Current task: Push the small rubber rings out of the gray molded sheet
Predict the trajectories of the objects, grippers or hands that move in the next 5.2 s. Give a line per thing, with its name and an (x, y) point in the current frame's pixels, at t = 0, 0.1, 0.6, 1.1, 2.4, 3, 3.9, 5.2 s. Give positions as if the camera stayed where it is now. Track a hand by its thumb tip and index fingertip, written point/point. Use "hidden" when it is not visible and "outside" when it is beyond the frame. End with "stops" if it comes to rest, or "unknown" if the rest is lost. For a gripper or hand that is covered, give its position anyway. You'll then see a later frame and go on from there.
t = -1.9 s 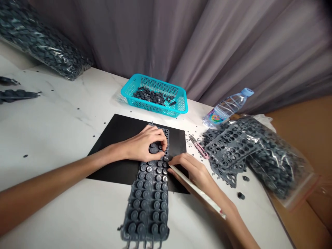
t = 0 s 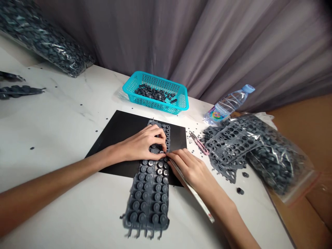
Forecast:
long white stick tool: (191, 190) (190, 191) (204, 168) (202, 183) (197, 190) (192, 197) (218, 186) (195, 201)
left hand: (164, 154)/(164, 152) (164, 154)/(164, 151) (164, 155)/(164, 152) (166, 153)/(165, 148) (163, 158)/(165, 155) (163, 159)/(165, 155) (165, 157)/(165, 155) (163, 164)/(166, 159)
right hand: (172, 162)/(167, 156) (172, 162)/(168, 156) (197, 147)/(196, 142) (179, 161)/(177, 156) (175, 166)/(174, 165) (173, 168)/(167, 159) (193, 160)/(192, 146) (174, 172)/(169, 164)

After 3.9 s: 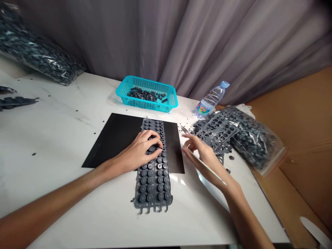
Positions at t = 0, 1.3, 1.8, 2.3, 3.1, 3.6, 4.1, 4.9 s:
gray molded rubber sheet: (153, 160) (152, 160) (153, 160) (153, 157) (151, 151) (151, 150) (151, 151) (151, 147)
long white stick tool: (206, 166) (189, 182) (185, 184) (210, 158) (190, 173) (188, 175) (186, 181) (196, 169)
left hand: (160, 149)/(160, 148) (159, 156)/(162, 151) (159, 156)/(160, 152) (160, 154)/(160, 151) (159, 152)/(160, 149) (159, 153)/(160, 150) (159, 154)/(160, 149) (160, 149)/(160, 147)
right hand: (184, 148)/(182, 137) (169, 161)/(165, 155) (171, 156)/(167, 148) (196, 141)/(194, 131) (170, 160)/(168, 158) (168, 159)/(165, 155) (166, 159)/(161, 152) (175, 154)/(172, 144)

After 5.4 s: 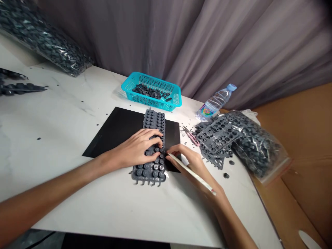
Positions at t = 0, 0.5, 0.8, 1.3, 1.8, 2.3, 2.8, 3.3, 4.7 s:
long white stick tool: (191, 173) (188, 175) (187, 176) (184, 181) (185, 182) (204, 161) (190, 174) (188, 174) (157, 193)
right hand: (170, 157)/(169, 155) (168, 159)/(167, 157) (167, 159)/(166, 157) (167, 158)/(162, 150) (168, 153)/(165, 147) (194, 143)/(195, 130) (169, 160)/(166, 157) (168, 160)/(165, 157) (170, 168)/(160, 163)

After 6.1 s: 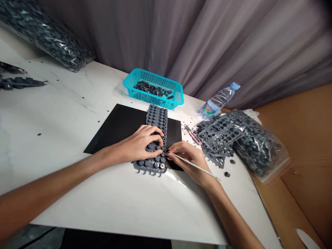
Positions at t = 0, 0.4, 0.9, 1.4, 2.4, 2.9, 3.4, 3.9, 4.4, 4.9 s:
long white stick tool: (194, 165) (192, 168) (187, 177) (186, 179) (185, 179) (185, 178) (210, 156) (192, 172) (193, 175) (190, 180)
left hand: (160, 151)/(160, 147) (160, 151)/(160, 147) (159, 152)/(161, 147) (160, 152)/(161, 147) (160, 152)/(161, 146) (161, 153)/(162, 146) (160, 154)/(161, 147) (163, 145)/(163, 143) (161, 153)/(162, 148) (161, 153)/(162, 148)
right hand: (171, 156)/(171, 156) (172, 157)/(169, 156) (168, 155)/(164, 148) (168, 155)/(164, 148) (168, 158)/(163, 148) (170, 151)/(167, 145) (198, 140)/(198, 136) (170, 157)/(169, 156) (173, 158)/(170, 157) (170, 158)/(165, 151)

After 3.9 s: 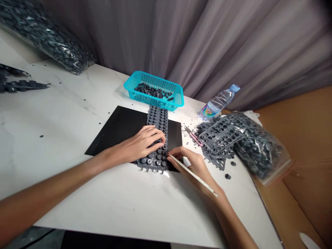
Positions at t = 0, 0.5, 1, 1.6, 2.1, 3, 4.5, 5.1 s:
long white stick tool: (192, 174) (193, 177) (190, 182) (195, 179) (191, 180) (202, 173) (193, 182) (195, 178)
left hand: (164, 147)/(164, 145) (161, 155)/(162, 150) (162, 155)/(163, 150) (161, 155)/(162, 150) (162, 156)/(162, 150) stops
right hand: (171, 159)/(170, 157) (173, 160)/(170, 159) (170, 159)/(165, 153) (173, 161)/(171, 158) (170, 160)/(167, 153) (180, 152)/(176, 147) (180, 151)/(175, 144) (172, 159)/(171, 159)

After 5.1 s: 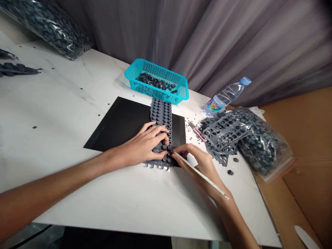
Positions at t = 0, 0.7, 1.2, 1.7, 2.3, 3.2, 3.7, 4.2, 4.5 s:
long white stick tool: (200, 174) (196, 177) (188, 184) (214, 163) (200, 175) (198, 179) (195, 180) (191, 187) (189, 189)
left hand: (166, 152)/(166, 145) (166, 152)/(166, 145) (166, 152)/(166, 145) (167, 153)/(166, 146) (164, 143)/(165, 137) (161, 151)/(163, 148) stops
right hand: (177, 154)/(175, 154) (175, 153)/(174, 150) (173, 154)/(170, 149) (204, 141)/(203, 137) (178, 154)/(176, 152) (175, 159)/(172, 156) (172, 159)/(170, 157) (172, 158)/(167, 151) (171, 157)/(167, 151)

